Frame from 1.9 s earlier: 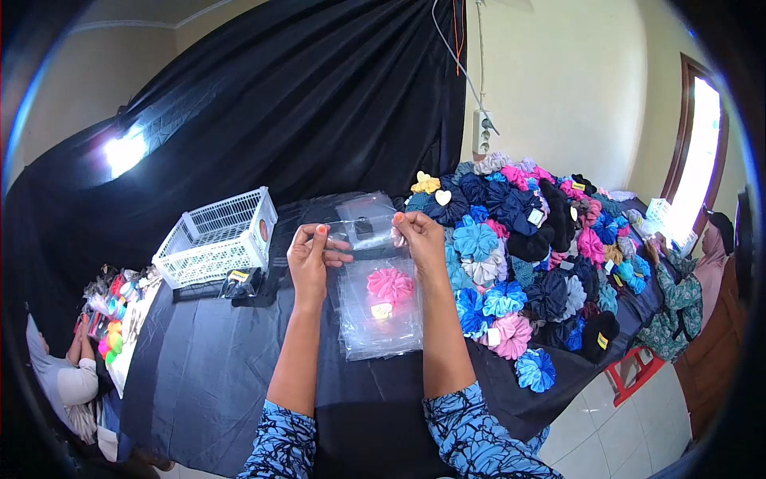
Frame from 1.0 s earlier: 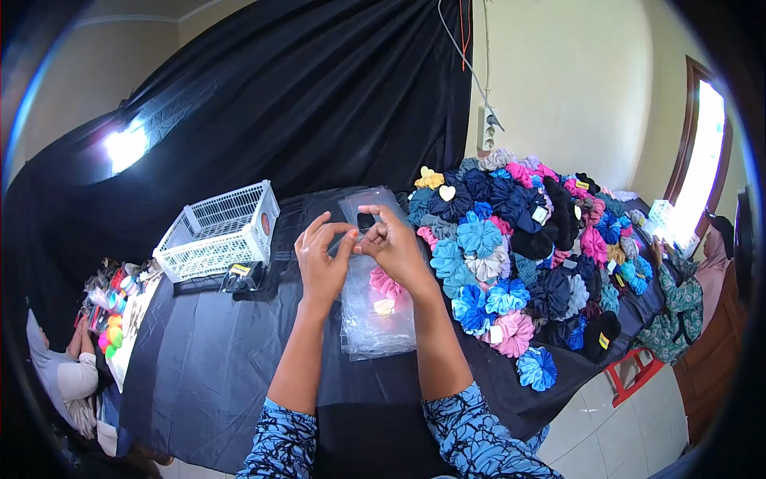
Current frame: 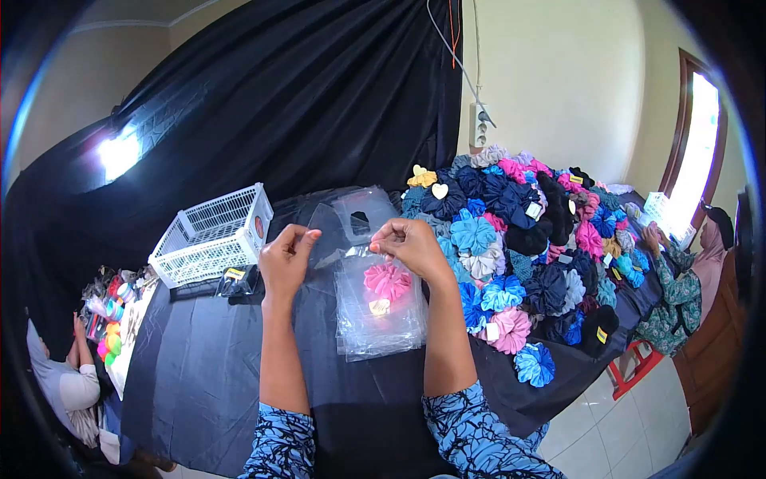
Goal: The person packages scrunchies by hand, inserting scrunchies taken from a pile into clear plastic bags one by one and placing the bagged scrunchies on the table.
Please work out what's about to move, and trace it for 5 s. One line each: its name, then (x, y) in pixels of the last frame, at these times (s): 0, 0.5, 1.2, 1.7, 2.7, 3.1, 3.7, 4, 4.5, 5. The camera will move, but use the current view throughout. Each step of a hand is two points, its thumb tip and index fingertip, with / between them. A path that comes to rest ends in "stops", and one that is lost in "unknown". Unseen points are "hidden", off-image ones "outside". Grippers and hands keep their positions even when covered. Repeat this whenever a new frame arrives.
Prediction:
clear plastic bag: (341, 243) (337, 232) (370, 253) (370, 271) (350, 269) (345, 269) (359, 269) (361, 275) (361, 275) (369, 283)
teal scrunchie with yellow label: (473, 234) (473, 234) (473, 234) (473, 234) (475, 235) (454, 225) (396, 207) (362, 210) (365, 229) (388, 257)
left hand: (313, 230)/(307, 236) (288, 222)/(290, 237) (363, 252)/(360, 219) (347, 239)/(347, 228) (329, 236)/(323, 244) (325, 236)/(319, 250) (331, 227)/(332, 241) (335, 228)/(333, 234) (347, 244)/(330, 244) (364, 258)/(345, 260)
right hand: (374, 247)/(376, 243) (380, 240)/(392, 204) (387, 215)/(397, 190) (388, 215)/(393, 204) (458, 254)/(461, 248) (458, 234)/(463, 221) (419, 214)/(421, 192) (386, 216)/(394, 181) (380, 218)/(391, 204) (381, 259)/(393, 230)

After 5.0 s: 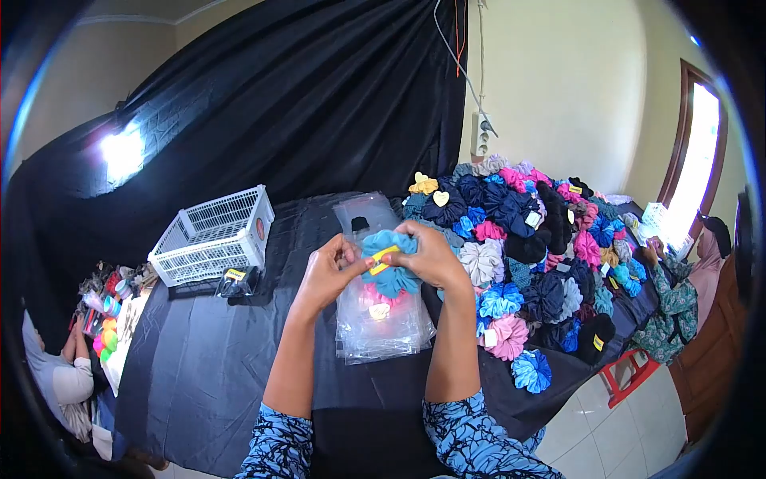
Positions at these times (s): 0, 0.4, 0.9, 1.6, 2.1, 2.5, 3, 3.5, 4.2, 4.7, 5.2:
clear plastic bag: (371, 287) (363, 284) (382, 293) (384, 299) (387, 288) (386, 291) (381, 294) (386, 297) (362, 308) (353, 312) (380, 243)
teal scrunchie with yellow label: (391, 261) (440, 215) (402, 237) (397, 252) (394, 233) (396, 235) (391, 259) (393, 268) (375, 293) (363, 307) (380, 241)
left hand: (367, 262)/(348, 264) (354, 268)/(345, 269) (363, 309)/(363, 299) (366, 263)/(362, 267) (352, 237)/(354, 242) (356, 240)/(357, 245) (351, 250)/(347, 250) (350, 243)/(349, 245) (345, 244)/(350, 256) (353, 246)/(357, 258) (302, 223)/(350, 219)
right hand: (384, 263)/(396, 236) (445, 207)/(458, 201) (420, 235)/(418, 213) (403, 243)/(403, 230) (430, 227)/(424, 210) (411, 249)/(420, 240) (413, 250)/(422, 256) (423, 235)/(424, 245) (417, 266)/(405, 262) (384, 267)/(386, 276) (432, 212)/(421, 223)

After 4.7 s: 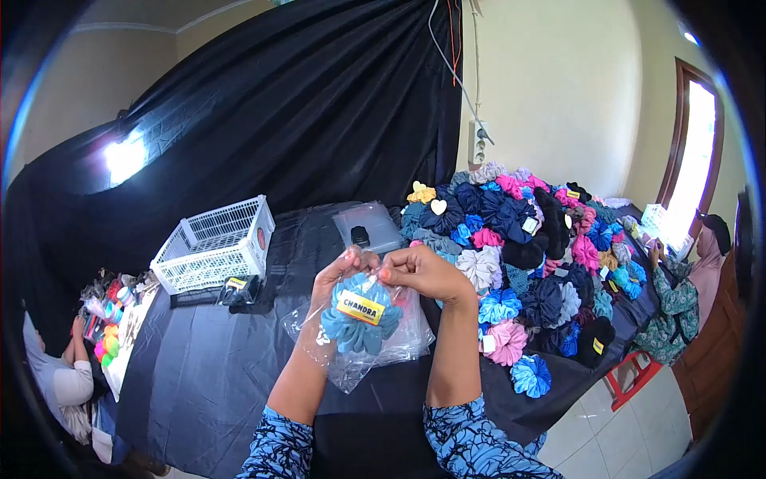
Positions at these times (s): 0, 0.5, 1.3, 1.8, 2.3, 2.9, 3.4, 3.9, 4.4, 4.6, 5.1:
clear plastic bag: (351, 319) (377, 251) (370, 247) (381, 256) (382, 258) (382, 259) (380, 256) (380, 256) (383, 261) (381, 263) (329, 225)
teal scrunchie with yellow label: (360, 314) (377, 250) (358, 254) (365, 261) (364, 260) (366, 262) (363, 259) (363, 259) (365, 264) (361, 266) (319, 242)
left hand: (350, 254)/(355, 266) (301, 232)/(348, 228) (351, 253)/(344, 228) (361, 268)/(354, 239) (367, 268)/(358, 238) (367, 266)/(357, 240) (364, 264)/(352, 237) (366, 264)/(357, 239) (375, 280)/(372, 253) (373, 279)/(370, 256) (324, 242)/(322, 226)
right hand: (380, 274)/(382, 283) (427, 220)/(416, 231) (427, 235)/(407, 234) (414, 259)/(395, 256) (400, 264)/(384, 251) (401, 269)/(389, 257) (397, 272)/(385, 261) (394, 279)/(385, 271) (402, 266)/(389, 249) (394, 268)/(380, 251) (408, 223)/(411, 211)

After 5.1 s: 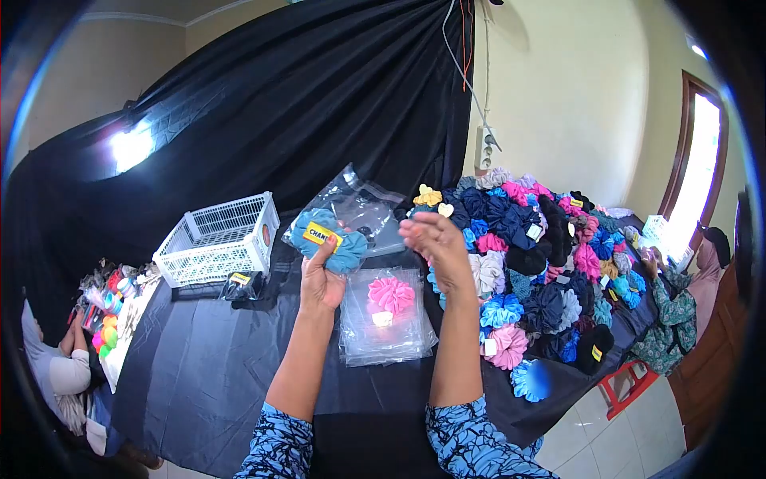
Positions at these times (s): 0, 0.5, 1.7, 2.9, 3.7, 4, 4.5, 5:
clear plastic bag: (339, 224) (343, 225) (372, 231) (305, 253) (365, 243) stops
teal scrunchie with yellow label: (328, 241) (333, 245) (372, 255) (305, 261) (365, 243) stops
left hand: (334, 240)/(331, 225) (339, 243)/(330, 227) (329, 237)/(333, 239) (257, 234)/(259, 241) (351, 255)/(326, 221) (347, 251)/(322, 220) stops
right hand: (418, 225)/(421, 214) (378, 224)/(376, 224) (408, 218)/(413, 220) (383, 249)/(381, 235) (390, 234)/(413, 197) (414, 224)/(419, 200) (418, 223)/(420, 204) (389, 244)/(411, 201)

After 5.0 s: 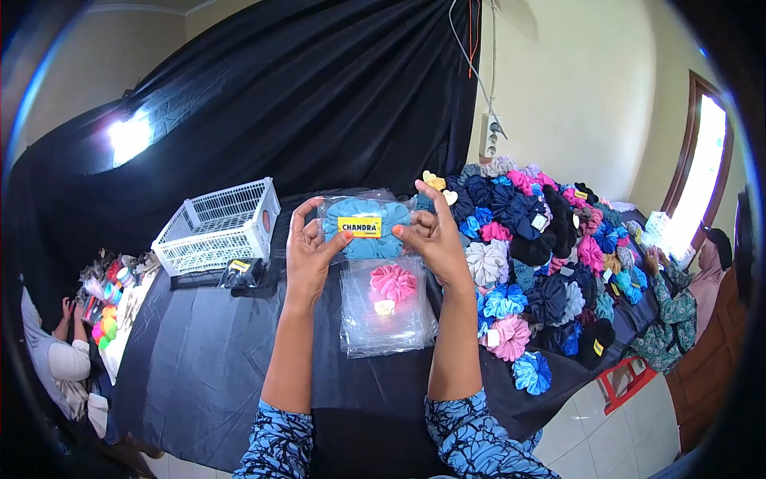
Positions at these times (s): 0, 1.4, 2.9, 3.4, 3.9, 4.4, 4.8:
clear plastic bag: (367, 228) (295, 247) (293, 265) stops
teal scrunchie with yellow label: (366, 229) (295, 247) (293, 265) stops
pink scrunchie with heart tag: (393, 283) (393, 283) (390, 282) (393, 282) (395, 268) (400, 252) (394, 264)
clear plastic bag: hidden (386, 305) (386, 305) (386, 305) (386, 304) (389, 296) (379, 274)
left hand: (352, 234)/(323, 200) (283, 246)/(282, 249) (371, 290)/(358, 287) (364, 279)/(350, 280) (371, 294)/(358, 284) (371, 300)/(358, 264) (348, 275)/(342, 250)
right hand: (393, 231)/(417, 187) (416, 208)/(435, 186) (404, 288)/(397, 275) (400, 289)/(395, 269) (403, 275)/(402, 264) (410, 259)/(407, 249) (410, 267)/(400, 256)

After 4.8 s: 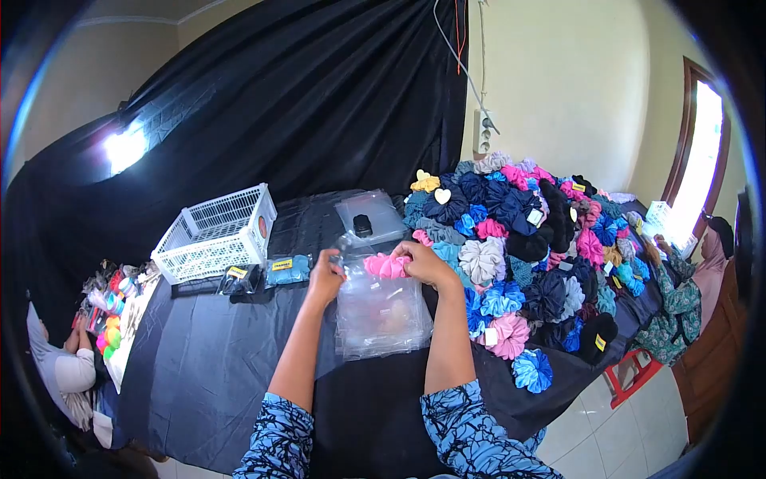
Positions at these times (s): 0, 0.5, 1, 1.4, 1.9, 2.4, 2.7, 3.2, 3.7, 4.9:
pink scrunchie with heart tag: (387, 266) (374, 294) stops
clear plastic bag: (373, 275) (320, 220) (370, 260) (381, 282) (374, 244) (313, 216) (291, 214) (299, 218) (326, 215) (370, 299)
left hand: (343, 278)/(337, 253) (320, 237)/(297, 219) (365, 274)/(348, 220) (370, 266)/(372, 242) (365, 257)/(358, 226) (301, 225)/(279, 204) (284, 228)/(259, 213) (278, 225)/(254, 211) (322, 230)/(301, 203) (312, 249)/(319, 252)
right hand: (404, 268)/(393, 257) (353, 255)/(367, 226) (393, 247)/(391, 242) (397, 213)/(414, 195) (390, 228)/(403, 198) (378, 216)/(428, 179) (350, 240)/(352, 251) (350, 261)/(355, 267) (381, 223)/(417, 183) (369, 234)/(372, 236)

